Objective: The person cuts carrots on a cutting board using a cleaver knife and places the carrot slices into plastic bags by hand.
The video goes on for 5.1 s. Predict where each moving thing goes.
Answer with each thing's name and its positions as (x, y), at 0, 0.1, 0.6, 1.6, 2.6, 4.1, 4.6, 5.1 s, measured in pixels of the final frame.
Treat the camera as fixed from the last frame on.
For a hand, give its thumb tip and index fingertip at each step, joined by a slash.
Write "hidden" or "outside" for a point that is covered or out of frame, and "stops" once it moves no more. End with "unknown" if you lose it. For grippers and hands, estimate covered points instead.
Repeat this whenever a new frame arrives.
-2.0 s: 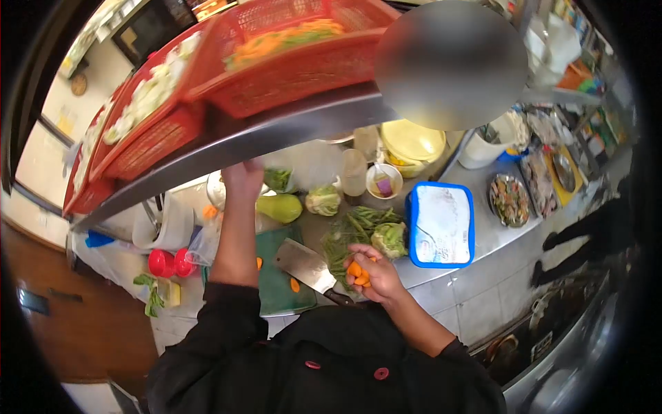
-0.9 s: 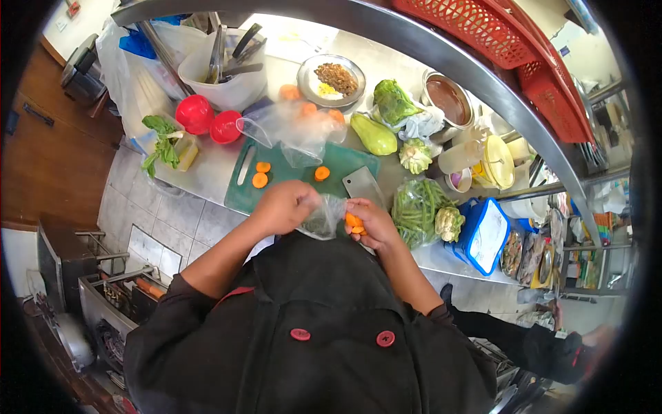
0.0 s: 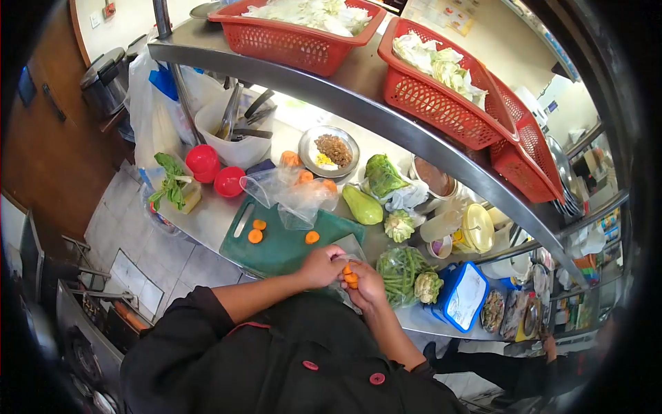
cleaver with black handle: (350, 248) (350, 248) (350, 248) (350, 248) (350, 248) (352, 261) (357, 259) (347, 285)
clear plastic bag: (340, 271) (343, 271) (354, 275) (339, 250) (347, 209) (316, 213) stops
handful of carrot slices: (351, 277) (351, 276) (353, 274) hidden (324, 212) hidden hidden hidden
clear plastic bag with carrot slices: (268, 181) (268, 181) (268, 181) (268, 181) (279, 172) (263, 171) stops
thick round carrot piece: (255, 236) (255, 236) (255, 236) (255, 236) (255, 236) (259, 237) (282, 258) (302, 264)
left hand: (345, 257)/(343, 257) (347, 261)/(345, 261) (347, 262)/(343, 261) (266, 179)/(269, 168) (265, 185)/(274, 167) (259, 240)/(262, 226) (282, 262)/(282, 250) (299, 269)/(303, 256)
right hand: (350, 262)/(345, 258) (351, 260)/(345, 257) (355, 271)/(354, 263) (338, 249)/(342, 234) (358, 173)/(356, 177) (358, 294)/(360, 285) (358, 292)/(367, 280) (356, 314)/(357, 317)

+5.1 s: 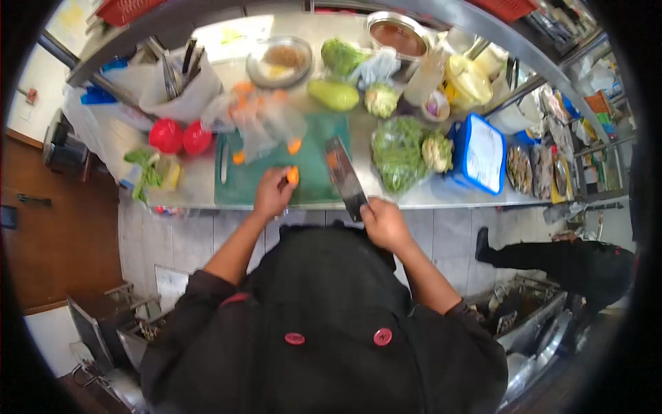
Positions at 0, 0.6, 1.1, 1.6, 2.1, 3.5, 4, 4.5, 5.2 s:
cleaver with black handle: (344, 177) (304, 183) (298, 186) (296, 179) (298, 180) (308, 172) (322, 182) (320, 189) (312, 193)
left hand: (292, 182)/(289, 167) (293, 180)/(290, 173) (294, 180)/(291, 174) (294, 179)/(292, 174) (293, 179)/(291, 174) (278, 177)/(275, 169) (303, 186)/(303, 166) (294, 176)/(294, 165) (296, 182)/(291, 177)
right hand: (364, 204)/(368, 208) (331, 216)/(335, 210) (324, 223)/(327, 212) (318, 207)/(320, 203) (329, 212)/(331, 206) (330, 202)/(334, 198) (344, 211)/(347, 206) (343, 220)/(347, 213) (334, 227)/(336, 220)

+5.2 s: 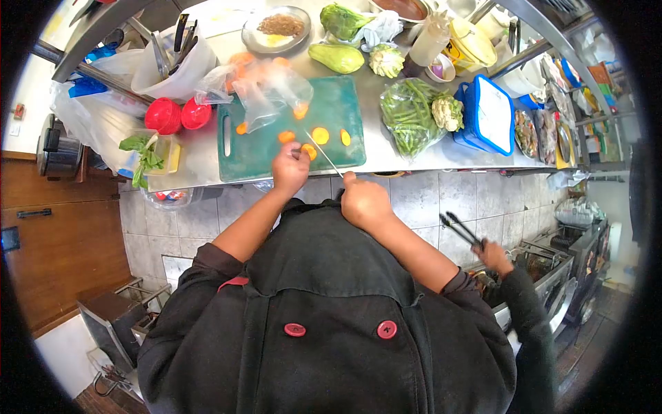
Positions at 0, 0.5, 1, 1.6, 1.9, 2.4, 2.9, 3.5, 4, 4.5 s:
cleaver with black handle: (326, 156) (321, 162) (316, 155) (323, 150) (310, 150) (302, 154) (296, 153) (294, 152) (296, 150) (334, 140)
thick round carrot piece: (308, 152) (306, 155) (304, 154) (277, 160) hidden hidden hidden hidden hidden hidden
left hand: (305, 148)/(299, 144) (312, 154)/(311, 146) (309, 152)/(308, 149) (276, 151)/(272, 145) (285, 140)/(281, 132) (281, 140)/(283, 133) (279, 143)/(283, 134) (280, 144)/(284, 133) (282, 141)/(282, 132) (284, 136)/(284, 130)
right hand: (351, 191)/(352, 184) (349, 194)/(352, 190) (343, 186)/(343, 182) (351, 182)/(352, 175) (338, 180)/(338, 173) (330, 179)/(330, 175) (326, 183)/(327, 178) (322, 182)/(324, 177) (316, 178)/(319, 173) (354, 179)/(358, 171)

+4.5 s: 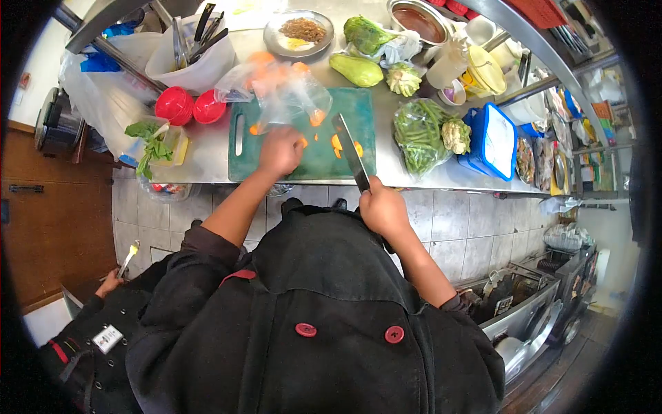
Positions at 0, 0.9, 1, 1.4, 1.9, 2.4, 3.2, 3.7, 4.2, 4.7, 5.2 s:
cleaver with black handle: (352, 152) (386, 171) (386, 170) (381, 158) (380, 146) (384, 142) (359, 156) (348, 136) (321, 169) (311, 170) (339, 150)
left hand: (300, 142)/(300, 136) (330, 153)/(328, 146) (328, 155)/(327, 149) (326, 162)/(327, 157) (173, 161)/(169, 158) (116, 154)/(110, 151) (337, 148)/(339, 142) (325, 148)/(330, 138) (290, 172)/(289, 164) (296, 167)/(293, 160) (308, 134)/(309, 124)
right hand: (368, 192)/(371, 185) (397, 203)/(398, 197) (397, 201)/(397, 196) (393, 190)/(393, 186) (395, 187)/(395, 183) (391, 181)/(394, 181) (380, 187)/(382, 179) (367, 165)/(367, 158) (354, 195)/(354, 187) (342, 198)/(342, 188) (362, 184)/(366, 178)

